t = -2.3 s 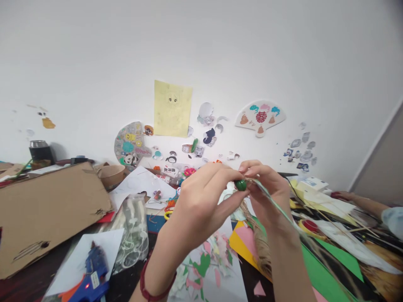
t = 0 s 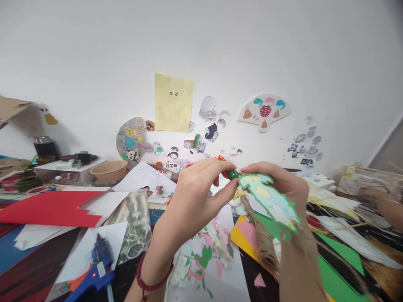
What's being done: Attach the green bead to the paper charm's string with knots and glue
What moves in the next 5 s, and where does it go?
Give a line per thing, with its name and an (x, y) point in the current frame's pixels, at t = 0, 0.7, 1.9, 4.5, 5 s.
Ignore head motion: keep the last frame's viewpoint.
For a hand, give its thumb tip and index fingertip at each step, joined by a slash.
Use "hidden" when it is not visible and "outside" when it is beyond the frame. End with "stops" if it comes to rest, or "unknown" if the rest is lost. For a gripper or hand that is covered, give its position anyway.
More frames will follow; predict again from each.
green bead: (234, 174) (228, 173) (173, 215) (146, 252) (142, 260)
green-edged paper charm with string: (269, 201) (273, 186) (200, 205) (164, 211) (156, 217)
blue hot glue gun: (99, 268) (99, 268) (82, 278) hidden outside
left hand: (232, 179)/(237, 173) (230, 178)/(232, 172) (85, 281)/(82, 277) unknown
right hand: (241, 185)/(244, 171) (239, 176)/(236, 173) (174, 206)/(180, 200) (143, 241)/(159, 241) (141, 242)/(156, 246)

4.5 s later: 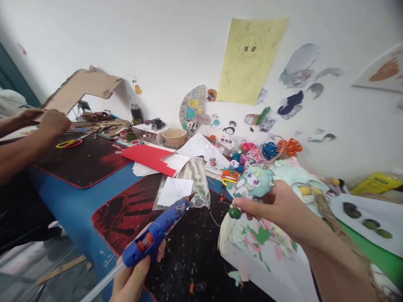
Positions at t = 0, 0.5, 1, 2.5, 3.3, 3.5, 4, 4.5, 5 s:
green bead: (235, 213) (231, 218) (201, 233) (187, 231) (191, 229) (192, 229) (195, 228) (222, 236) (214, 239)
green-edged paper charm with string: (253, 183) (243, 186) (210, 204) (222, 236) hidden hidden hidden (206, 243) (210, 249)
blue hot glue gun: hidden (165, 234) (159, 248) (166, 250) (180, 261) (180, 259) (177, 263) (132, 272) (139, 259)
right hand: (233, 203)/(246, 208) (231, 203)/(242, 212) (199, 219)/(209, 225) (208, 231)/(205, 229) (196, 232)/(194, 233) (195, 231)/(194, 232) (200, 223)/(197, 228) (215, 226)/(212, 228) (214, 229)/(213, 230)

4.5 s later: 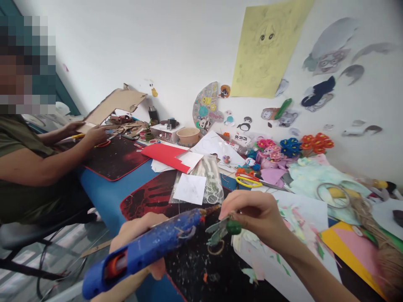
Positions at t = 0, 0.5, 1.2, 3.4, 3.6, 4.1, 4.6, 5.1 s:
green bead: (234, 227) (226, 229) (224, 228) (226, 224) (229, 217) (235, 195) (257, 187) (351, 197)
green-edged paper charm with string: (218, 232) (221, 239) (227, 241) (231, 236) (233, 230) (238, 212) (259, 205) (388, 209)
blue hot glue gun: (154, 245) (158, 236) (164, 234) hidden (174, 206) (193, 200) stops
left hand: (170, 251)/(168, 243) (172, 259)/(164, 234) (175, 250)/(160, 233) unknown
right hand: (227, 218)/(224, 220) (226, 221)/(225, 222) (227, 222)/(224, 223) (231, 219)/(234, 223) (233, 213)/(236, 217) (239, 194)/(242, 198) (263, 185)/(267, 189) (358, 193)/(374, 201)

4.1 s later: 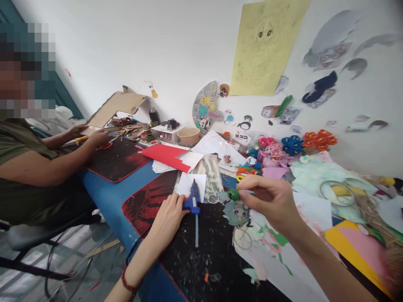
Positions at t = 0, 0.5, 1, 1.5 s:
green bead: (234, 195) (255, 186) (349, 195) (356, 211)
green-edged paper charm with string: (237, 211) (257, 204) (387, 207) (331, 183)
left hand: (187, 208)/(186, 200) (206, 196)/(205, 186) (342, 200)/(356, 191) (342, 210)/(369, 206)
right hand: (237, 193)/(240, 197) (261, 184)/(264, 188) (356, 191)/(372, 199) (364, 199)/(352, 194)

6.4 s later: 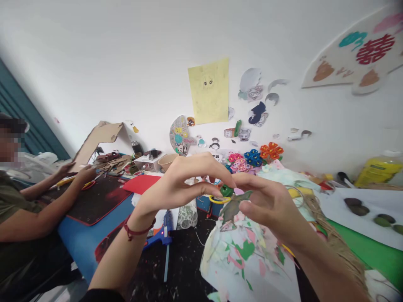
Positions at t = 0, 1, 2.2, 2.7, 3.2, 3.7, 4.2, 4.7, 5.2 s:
green bead: (227, 190) (226, 183) (239, 179) (242, 175) (241, 179) (241, 180) (245, 182) (246, 175) (248, 177)
green-edged paper charm with string: (233, 208) (238, 206) (250, 210) (255, 198) (258, 197) (263, 197) (269, 199) (256, 197) (252, 200)
left hand: (226, 194)/(241, 192) (228, 184)/(237, 182) (232, 170)/(248, 181) (247, 184)/(250, 169) (248, 185)/(253, 176) (247, 186)/(255, 176) (250, 186)/(260, 179) (250, 179)/(255, 173) (252, 181)/(257, 175)
right hand: (233, 206)/(226, 184) (235, 190)/(234, 194) (247, 183)/(247, 193) (252, 183)/(251, 187) (254, 188)/(254, 191) (255, 186)/(255, 190) (256, 185)/(255, 190) (255, 190)/(256, 184) (253, 185)/(253, 187)

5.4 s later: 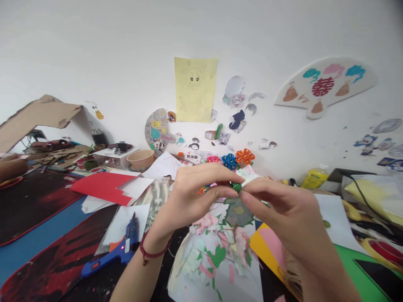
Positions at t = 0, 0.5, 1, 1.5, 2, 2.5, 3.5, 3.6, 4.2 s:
green bead: (237, 188) (237, 184) (238, 186) (236, 185) (236, 184) (237, 186) (237, 182) (237, 182) (241, 179)
green-edged paper charm with string: (239, 213) (234, 222) (250, 202) (242, 212) (251, 201) (246, 209) (240, 204) (239, 204) (253, 201)
left hand: (241, 191)/(247, 186) (237, 185)/(245, 180) (241, 194)/(251, 184) (237, 191)/(247, 176) (238, 191)/(248, 179) (240, 192)/(251, 181) (240, 186)/(252, 177) (239, 186)/(250, 177) (242, 183)/(247, 174)
right hand: (239, 196)/(238, 201) (239, 202)/(241, 201) (242, 195)/(244, 196) (243, 193)/(245, 195) (246, 192)/(247, 192) (250, 195)/(250, 193) (247, 189)/(244, 188) (248, 189)/(245, 189) (250, 186)/(252, 179)

